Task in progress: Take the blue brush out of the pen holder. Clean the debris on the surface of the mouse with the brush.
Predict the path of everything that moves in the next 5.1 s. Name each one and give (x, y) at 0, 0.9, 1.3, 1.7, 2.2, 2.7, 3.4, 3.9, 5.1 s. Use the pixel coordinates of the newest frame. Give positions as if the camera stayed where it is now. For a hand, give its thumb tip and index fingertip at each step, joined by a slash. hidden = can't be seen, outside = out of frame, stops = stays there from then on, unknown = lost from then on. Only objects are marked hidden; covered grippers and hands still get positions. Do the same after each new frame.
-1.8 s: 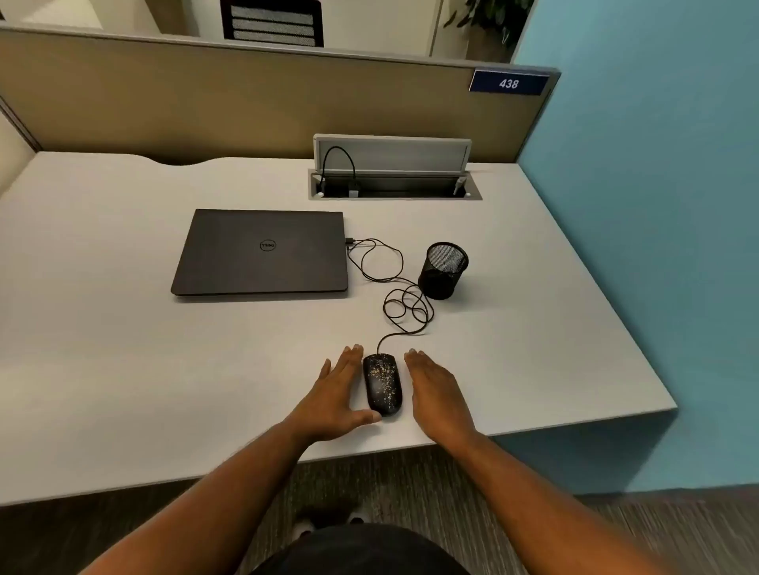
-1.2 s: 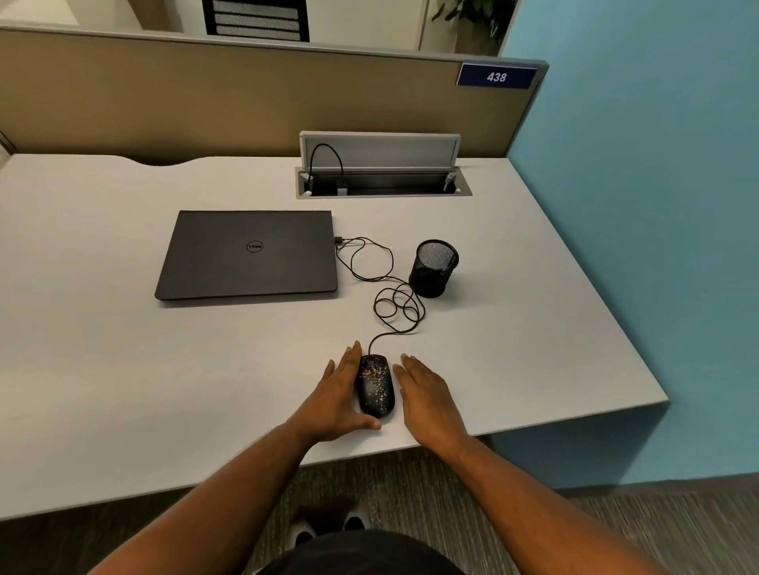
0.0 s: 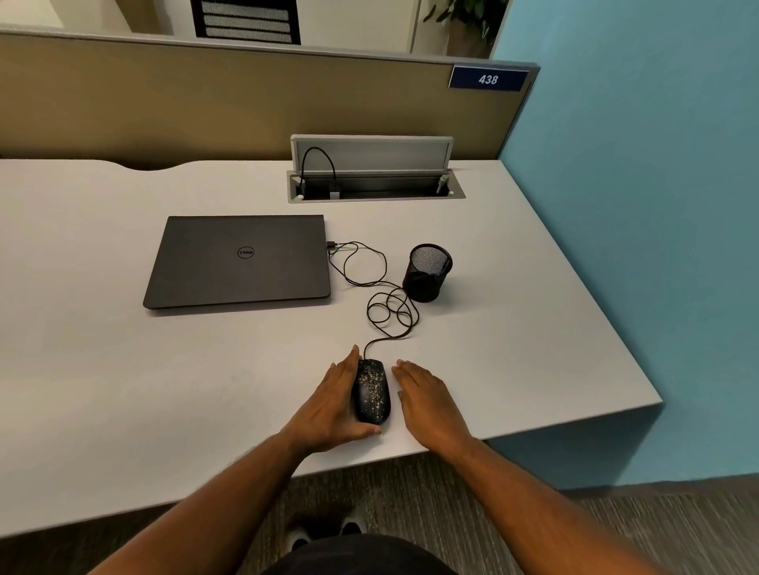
black wired mouse: (371, 391) (379, 369) (377, 364) (376, 362) (375, 369) (373, 377) (374, 390) (402, 407) (499, 445)
small blue brush: hidden hidden hidden hidden (431, 258) (423, 293) (408, 348) (442, 373) (548, 423)
left hand: (385, 430)/(357, 346) (391, 405)/(360, 327) (391, 400)/(360, 322) (390, 399)/(359, 321) (387, 406)/(359, 326) (384, 418)/(359, 331) (384, 432)/(362, 341) (410, 452)/(395, 356) (497, 497)/(504, 386)
right hand: (403, 386)/(398, 358) (432, 282)/(432, 262) (435, 275)/(430, 266) (439, 270)/(433, 269) (449, 252)/(448, 250) (446, 287)/(441, 279) (423, 345)/(425, 329) (457, 372)/(460, 354) (562, 434)/(556, 419)

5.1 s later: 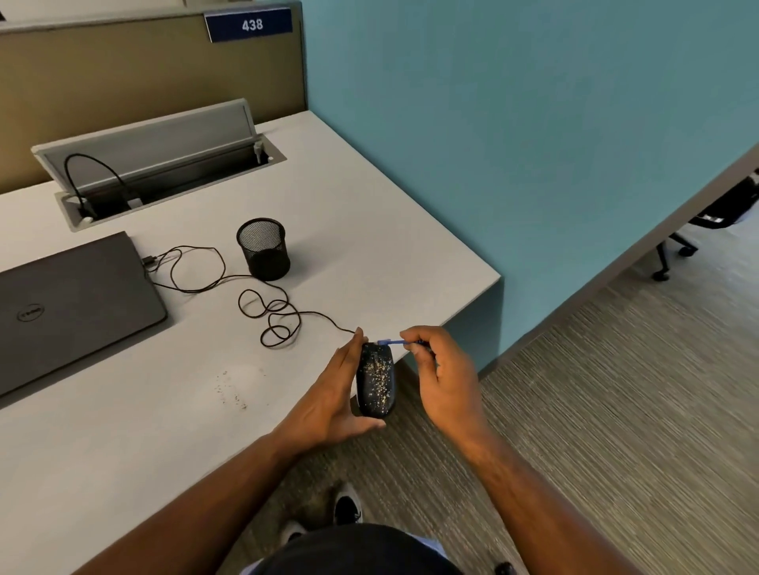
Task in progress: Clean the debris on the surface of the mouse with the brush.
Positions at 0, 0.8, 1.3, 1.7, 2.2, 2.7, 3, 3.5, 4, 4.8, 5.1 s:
black wired mouse: (376, 379) (402, 373) (397, 371) (396, 373) (391, 377) (392, 373) (394, 373) (390, 370) (391, 367) (385, 360) (388, 360)
small blue brush: (401, 341) (438, 349) (433, 350) (431, 348) (422, 334) (427, 331) (424, 320) (421, 329) (428, 320) stops
left hand: (389, 424)/(361, 327) (411, 418)/(393, 320) (405, 415)/(387, 316) (403, 418)/(385, 316) (397, 421)/(379, 321) (401, 420)/(384, 319) (401, 418)/(383, 319) (399, 412)/(378, 315) (400, 411)/(377, 313) (397, 404)/(371, 307) (398, 404)/(373, 307)
right hand: (415, 345)/(406, 335) (457, 342)/(445, 338) (452, 342)/(440, 336) (449, 340)/(440, 332) (422, 329)/(423, 325) (428, 325)/(423, 331) (422, 319)/(418, 319) (420, 323)/(413, 328) (425, 318)/(419, 320) (429, 319)/(423, 325) (429, 316)/(423, 319)

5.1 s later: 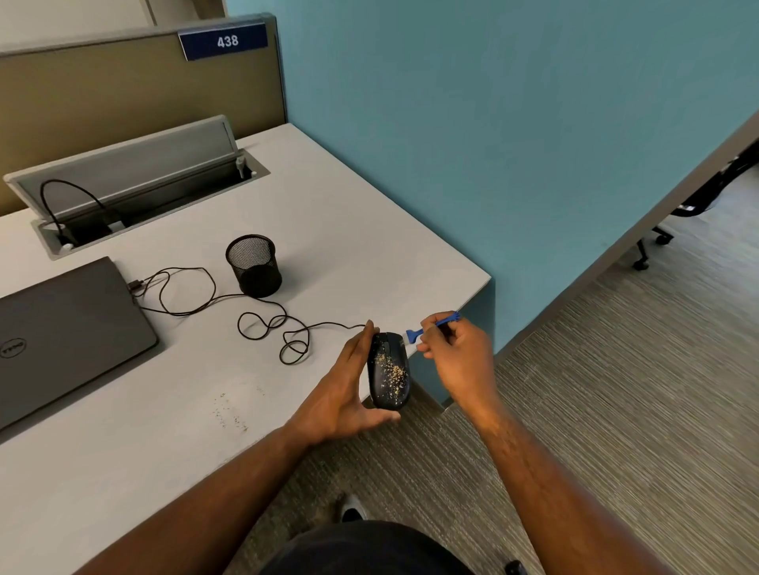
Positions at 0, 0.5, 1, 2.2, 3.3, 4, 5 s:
small blue brush: (431, 327) (422, 336) (420, 335) (417, 332) (414, 335) (413, 334) (421, 340)
left hand: (402, 414)/(370, 318) (402, 421)/(370, 321) (407, 428)/(376, 325) (405, 421)/(383, 329) stops
right hand: (427, 324)/(422, 328) (419, 333)/(414, 337) (417, 333)/(411, 335) (412, 332)/(408, 328) (406, 336)/(403, 334) (407, 336)/(403, 333) (416, 342)/(411, 342)

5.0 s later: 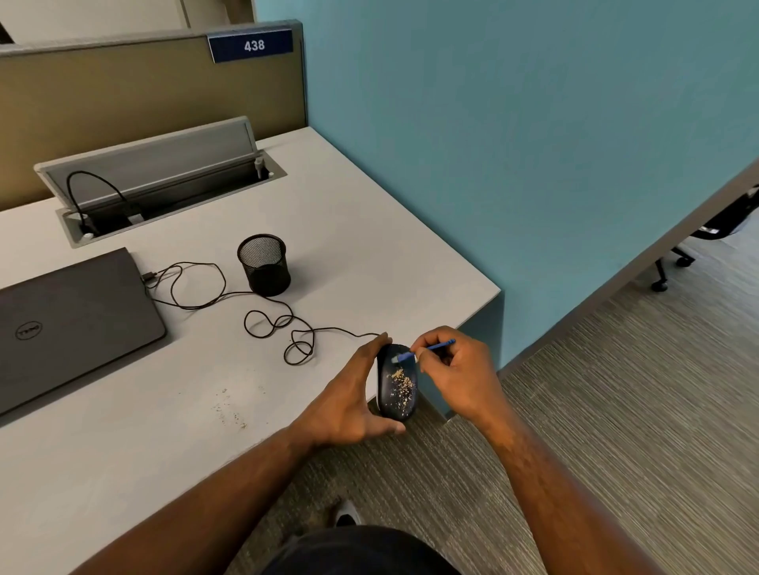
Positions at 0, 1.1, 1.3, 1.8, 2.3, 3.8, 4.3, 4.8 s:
small blue brush: (423, 350) (424, 333) (420, 341) (420, 329) (415, 330) (429, 349) (422, 349) (419, 350)
right hand: (418, 351)/(413, 350) (419, 330)/(414, 332) (415, 332)/(411, 341) (419, 322)/(412, 329) (415, 322)/(407, 328) (424, 340)/(420, 349) (418, 341)/(413, 347) (414, 343)/(409, 347)

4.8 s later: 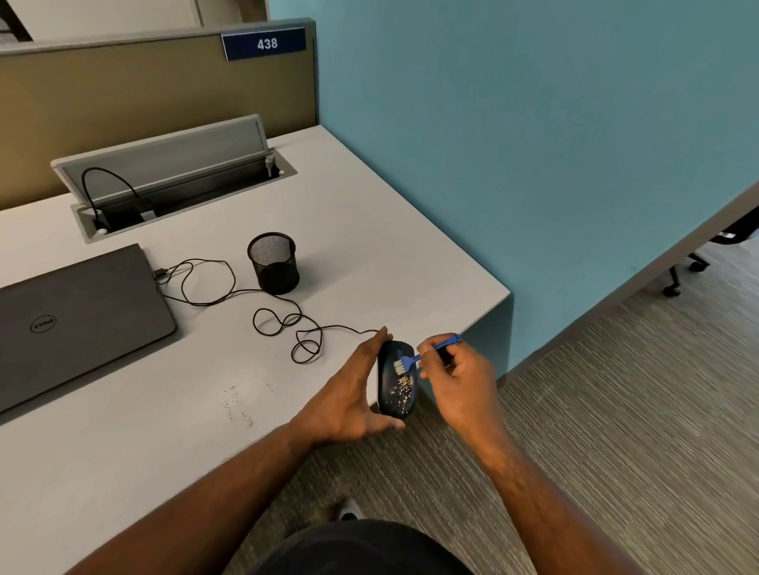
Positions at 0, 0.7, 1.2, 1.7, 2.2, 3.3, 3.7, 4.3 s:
black wired mouse: (397, 379) (397, 377) (395, 376) (394, 376) (391, 372) (386, 370) stops
small blue brush: (428, 352) (405, 364) (401, 367) (397, 371) (397, 371) (397, 387) (416, 378) (417, 387)
left hand: (406, 422)/(385, 329) (406, 419)/(385, 327) (404, 417)/(384, 326) (403, 417)/(381, 326) (401, 412)/(378, 324) (400, 409)/(374, 321) (393, 411)/(370, 321) (393, 406)/(369, 318)
right hand: (423, 345)/(418, 349) (399, 360)/(396, 360) (394, 364)/(391, 367) (389, 366)/(386, 371) (390, 368)/(387, 370) (391, 384)/(386, 381) (412, 374)/(408, 370) (414, 387)/(406, 383)

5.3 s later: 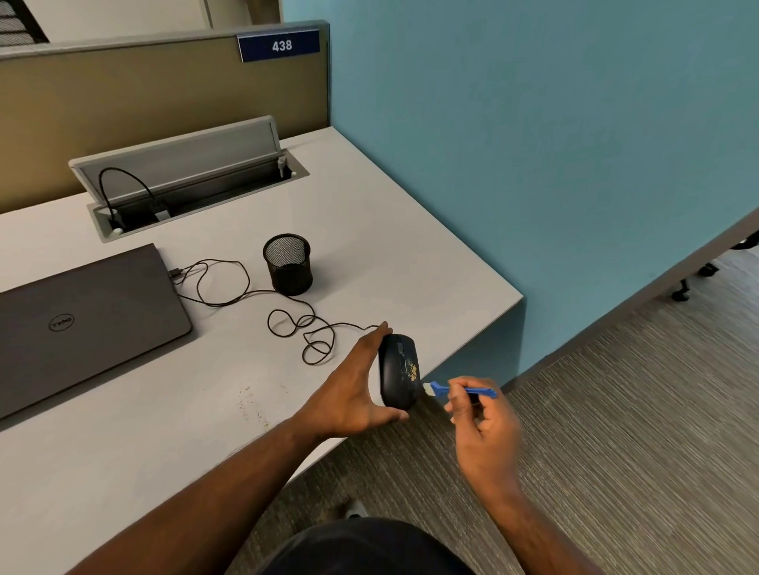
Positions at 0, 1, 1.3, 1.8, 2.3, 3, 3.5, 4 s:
small blue brush: (459, 390) (455, 385) (433, 393) (444, 386) (453, 381) (446, 387) (439, 383) (450, 378)
right hand: (458, 386)/(452, 384) (454, 385)/(448, 379) (434, 394)/(427, 387) (444, 387)/(437, 380) (452, 379)/(447, 375) (451, 383)/(441, 383) (445, 379)/(434, 378) (454, 372)/(443, 372)

